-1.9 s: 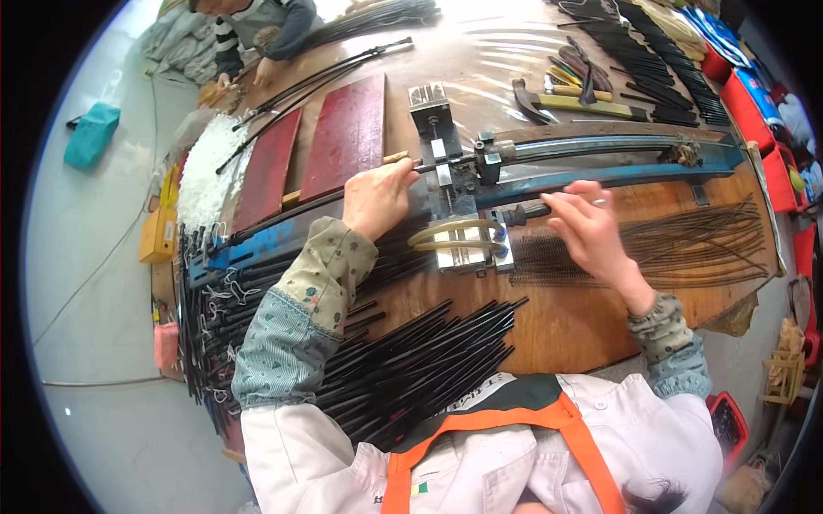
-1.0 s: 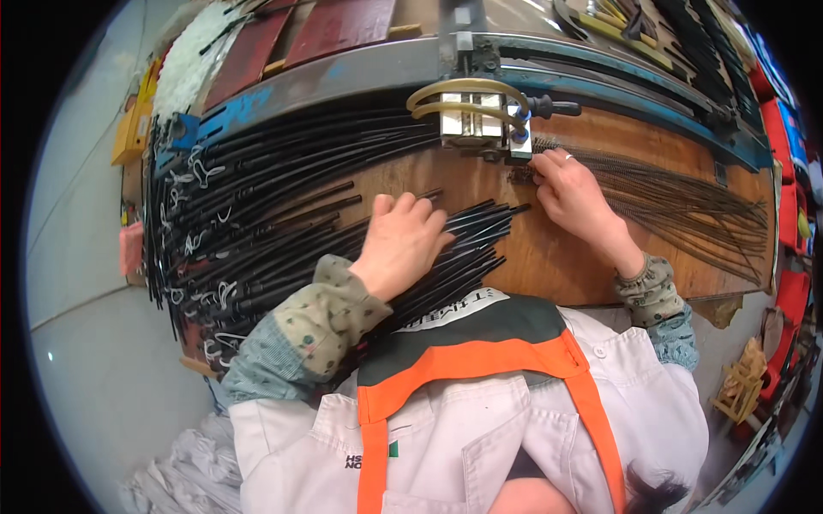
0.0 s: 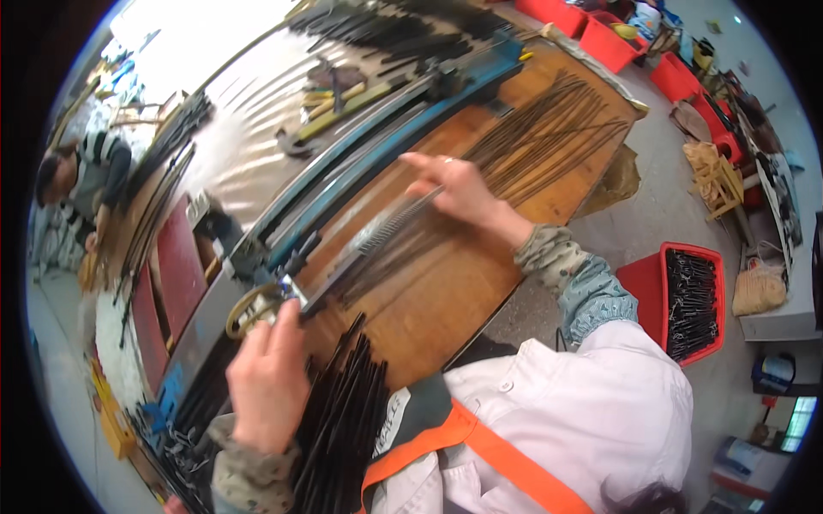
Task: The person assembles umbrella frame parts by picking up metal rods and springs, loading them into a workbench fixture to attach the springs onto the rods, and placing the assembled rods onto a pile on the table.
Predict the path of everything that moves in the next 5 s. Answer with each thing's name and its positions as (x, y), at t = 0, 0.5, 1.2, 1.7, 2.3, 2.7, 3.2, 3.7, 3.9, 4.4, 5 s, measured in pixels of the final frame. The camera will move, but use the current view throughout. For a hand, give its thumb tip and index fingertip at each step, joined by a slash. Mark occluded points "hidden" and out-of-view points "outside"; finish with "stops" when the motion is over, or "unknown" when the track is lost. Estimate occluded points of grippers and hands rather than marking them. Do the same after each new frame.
black umbrella rod: (264, 353) (240, 284) (204, 351) (161, 412) (140, 407) (155, 408) (181, 350) (201, 309) (205, 311) (201, 306) (202, 293)
long coil spring: (399, 221) (396, 160) (318, 224) (135, 186) (133, 168) (131, 220) (308, 180) (335, 161) (335, 156) (259, 225) (244, 236)
left hand: (296, 335)/(292, 301) (281, 256)/(299, 207) (238, 313)/(244, 272) (169, 373)/(157, 359) (133, 396)/(121, 385) (150, 390)/(140, 380) (192, 337)/(185, 323) (222, 276)/(217, 278) (228, 274)/(222, 281) (222, 276)/(218, 281) (215, 272)/(209, 277)
right hand: (411, 192)/(404, 155) (375, 182)/(360, 149) (310, 241)/(283, 226) (179, 238)/(161, 225) (207, 251)/(209, 248) (208, 281)/(211, 277) (362, 121)/(358, 120) (388, 108)/(393, 105) (389, 110)/(392, 107) (359, 209)/(338, 198) (346, 261)/(341, 237)

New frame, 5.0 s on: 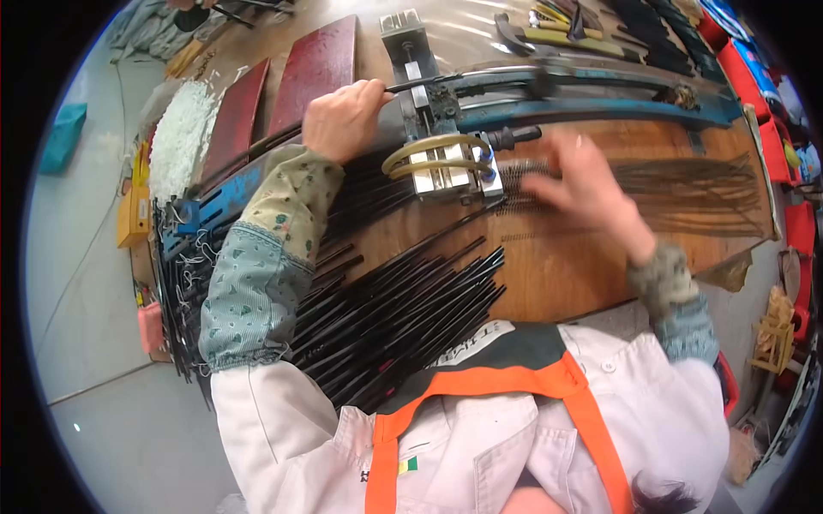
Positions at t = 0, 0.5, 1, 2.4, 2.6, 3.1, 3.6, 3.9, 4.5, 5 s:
black umbrella rod: (345, 107) outside stops
black umbrella rod: hidden hidden (381, 289) (347, 123) (336, 135) (194, 141) (201, 206) (203, 204) (319, 128) (324, 124)
long coil spring: hidden (656, 199) (672, 219) (678, 164) (633, 127) outside outside (315, 1) (550, 78) (530, 80)
left hand: (383, 94)/(372, 94) (461, 235)/(454, 231) (470, 260)/(470, 247) (473, 137)/(519, 111) (431, 139)/(473, 103) (220, 105)/(214, 94) (212, 184)/(205, 174) (220, 179)/(214, 168) (387, 105)/(379, 100) (402, 103)/(392, 102)
right hand: (535, 175)/(547, 151) (526, 200)/(533, 204) (541, 228)/(523, 211) (603, 144)/(594, 123) (604, 134)/(605, 103) (492, 67)/(485, 61) (386, 69)/(387, 67) (386, 109)/(394, 102) (630, 80)/(632, 79) (624, 90)/(609, 68)

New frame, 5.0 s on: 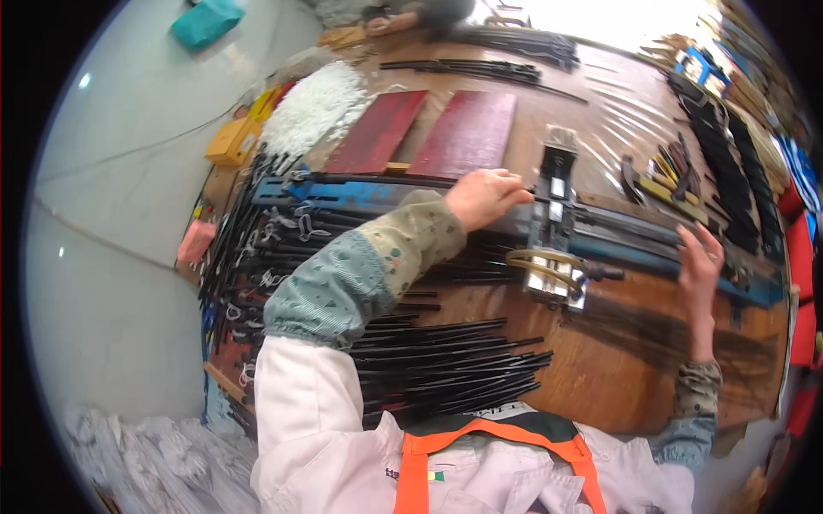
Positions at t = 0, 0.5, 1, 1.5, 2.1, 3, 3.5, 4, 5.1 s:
black umbrella rod: (459, 184) (464, 181) (440, 165) hidden hidden hidden hidden hidden hidden
black umbrella rod: hidden hidden hidden (397, 330) (418, 336) (578, 241) (579, 228) (552, 220) (336, 193)
long coil spring: (624, 221) (558, 199) hidden hidden hidden hidden hidden hidden hidden
long coil spring: hidden hidden hidden (652, 338) (653, 338) (672, 306) (681, 273) (665, 277) (538, 142)
left hand: (526, 199)/(517, 193) (514, 193)/(502, 192) (494, 176)/(498, 173) (454, 326)/(444, 327) (478, 332)/(485, 323) (598, 259)/(632, 254) (607, 244)/(631, 235) (557, 229)/(593, 216) (366, 183)/(370, 166)
right hand: (688, 248)/(684, 227) (613, 278)/(611, 257) (591, 318)/(599, 301) (576, 322)/(571, 312) (574, 311)/(575, 316) (675, 315)/(697, 292) (681, 281)/(695, 265) (651, 283)/(671, 260) (587, 196)/(590, 195)

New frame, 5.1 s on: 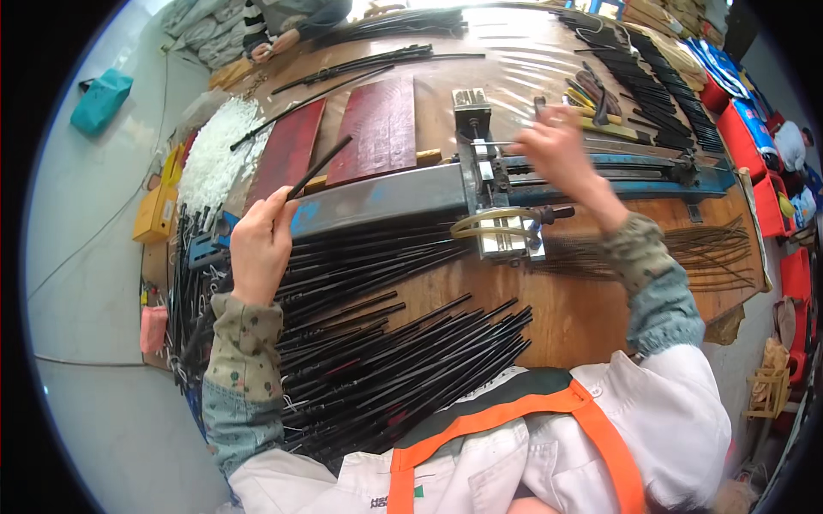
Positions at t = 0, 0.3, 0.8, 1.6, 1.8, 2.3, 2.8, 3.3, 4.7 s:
black umbrella rod: (264, 224) (378, 173) (383, 176) (399, 175) (402, 178) (325, 178) hidden hidden hidden
black umbrella rod: hidden hidden hidden hidden hidden hidden (389, 342) (437, 336) (549, 176)
long coil spring: (450, 109) (573, 156) (573, 153) (490, 162) (491, 162) hidden hidden hidden hidden
long coil spring: hidden hidden hidden hidden hidden (635, 254) (635, 265) (644, 276) (637, 183)
left hand: (290, 204)/(289, 185) (438, 172)/(432, 163) (455, 167)/(446, 169) (446, 169)/(431, 171) (446, 169)/(437, 167) (366, 170)/(363, 168) (464, 311)/(457, 303) (519, 313)/(513, 306) (555, 176)/(600, 148)
right hand: (515, 147)/(518, 145) (640, 155)/(641, 155) (643, 154)/(646, 153) (571, 217)/(566, 199) (565, 216)/(558, 204) (557, 269)/(552, 260) (548, 271)/(546, 260) (556, 291)/(551, 280) (628, 219)/(634, 191)

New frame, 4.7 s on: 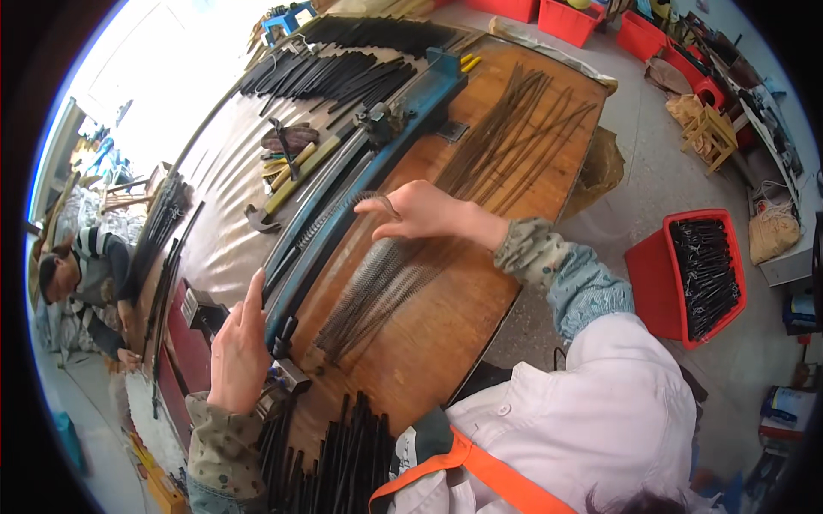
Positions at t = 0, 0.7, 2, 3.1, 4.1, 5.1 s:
black umbrella rod: (240, 341) (204, 379) (185, 475) (215, 392) (219, 383) hidden
long coil spring: (354, 200) (306, 255) (144, 312) (305, 225) (242, 319) hidden
left hand: (255, 321)/(251, 269) (217, 368)/(216, 342) (182, 460)/(170, 451) (233, 352)/(232, 358) (229, 354)/(226, 357) (302, 409)/(299, 408)
right hand: (376, 238)/(360, 208) (305, 309)/(286, 276) (215, 353)/(218, 347) (339, 169)/(344, 163) (316, 310)/(302, 302) (354, 336)/(370, 328)

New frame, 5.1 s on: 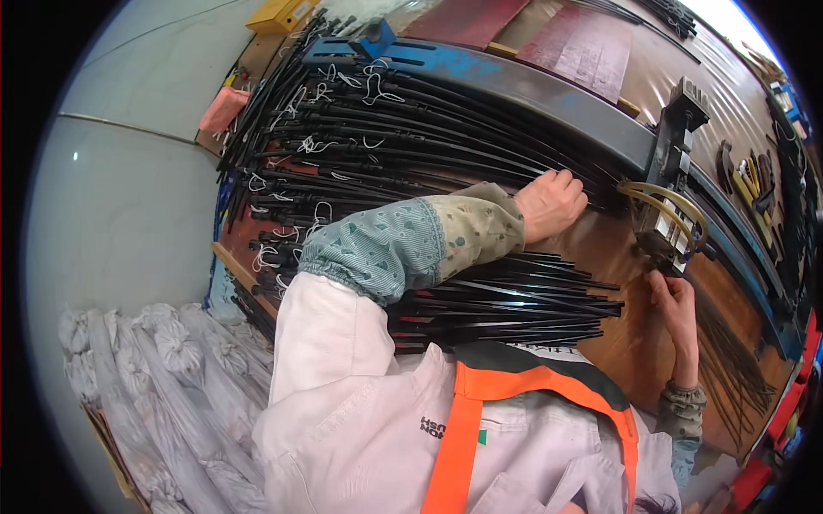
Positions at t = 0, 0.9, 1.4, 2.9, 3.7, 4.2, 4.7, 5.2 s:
black umbrella rod: (469, 167) (535, 223) (566, 234) (682, 172) (460, 52) (471, 59) (584, 94) (582, 91)
long coil spring: (714, 341) (716, 363) (734, 378) (748, 273) (705, 36) (697, 153) (725, 218) (710, 190)
left hand: (567, 208)/(567, 205) (616, 286)/(613, 274) (656, 319)/(660, 307) (692, 187)/(722, 189) (509, 41)/(503, 27) (537, 70)/(544, 56) (646, 142)/(631, 125) (638, 127)/(623, 121)
right hand: (652, 276)/(651, 287) (666, 299)/(663, 298) (699, 333)/(700, 323) (740, 273)/(758, 261) (667, 123)/(667, 119) (750, 231)/(750, 228) (768, 270)/(771, 271) (737, 274)/(743, 262)

